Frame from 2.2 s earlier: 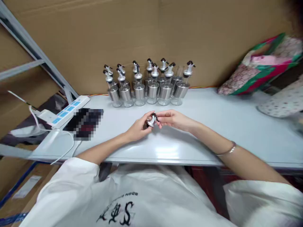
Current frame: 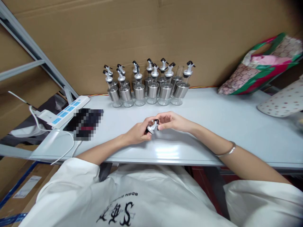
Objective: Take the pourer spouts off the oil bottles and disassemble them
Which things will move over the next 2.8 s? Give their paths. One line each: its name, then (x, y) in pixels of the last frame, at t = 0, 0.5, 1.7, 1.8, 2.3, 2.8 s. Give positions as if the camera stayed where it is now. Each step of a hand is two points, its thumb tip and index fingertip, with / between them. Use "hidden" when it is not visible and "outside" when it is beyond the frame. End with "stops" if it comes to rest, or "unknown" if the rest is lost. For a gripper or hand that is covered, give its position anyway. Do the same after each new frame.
silver and black pourer spout: (152, 127) (151, 120) (157, 121) (156, 123) (157, 122) (157, 125)
left hand: (148, 134)/(156, 119) (156, 131)/(150, 111) (154, 126)/(149, 125) (154, 127)/(150, 125) (150, 123)/(147, 126) (152, 126)/(147, 127)
right hand: (157, 129)/(156, 126) (154, 120)/(153, 122) (155, 122)/(162, 121) (155, 120)/(161, 121) (153, 128)/(154, 118) (155, 128)/(159, 124)

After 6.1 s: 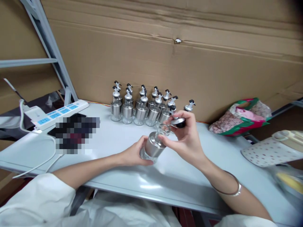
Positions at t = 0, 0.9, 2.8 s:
silver and black pourer spout: (178, 122) (157, 124) (198, 110)
glass oil bottle with steel sleeve: (154, 145) (150, 153) (184, 126)
left hand: (154, 165)/(154, 141) (155, 171)/(155, 149) (151, 164)/(157, 152)
right hand: (159, 135)/(174, 118) (151, 138)/(154, 124) (187, 117)/(193, 111)

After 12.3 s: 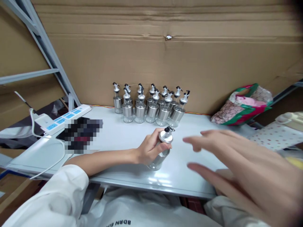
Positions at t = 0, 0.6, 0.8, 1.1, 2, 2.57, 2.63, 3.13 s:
glass oil bottle with steel sleeve: (159, 156) (157, 152) (155, 151) (154, 152) (155, 151) (153, 149) stops
silver and black pourer spout: (166, 134) (163, 131) (162, 129) (159, 129) (161, 128) (158, 128) stops
left hand: (166, 145)/(169, 134) (161, 139)/(164, 137) (160, 137)/(163, 137) (160, 135)/(162, 139) (160, 137)/(160, 136) (159, 133)/(159, 136) stops

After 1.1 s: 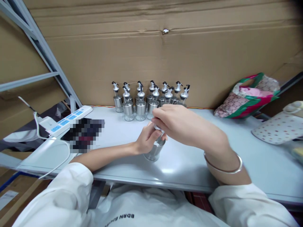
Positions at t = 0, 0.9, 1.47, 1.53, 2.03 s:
right hand: (154, 120)/(161, 126) (145, 117)/(160, 120) (145, 109)/(157, 119) (144, 109)/(157, 119) (145, 116)/(163, 122)

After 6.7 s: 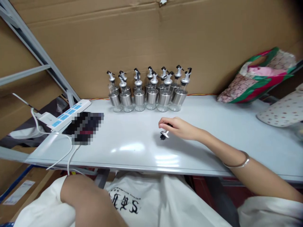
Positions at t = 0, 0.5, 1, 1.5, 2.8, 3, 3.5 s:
silver and black pourer spout: (164, 134) (161, 134) (148, 124) (149, 124) (154, 125) stops
small black spout cap: hidden hidden hidden hidden (160, 123) (160, 124) (159, 136)
right hand: (160, 125)/(161, 130) (156, 124)/(160, 129) (167, 122)/(162, 121) (170, 119)/(167, 121) (163, 124)/(156, 121) (161, 126)/(158, 125) (166, 124)/(168, 127)

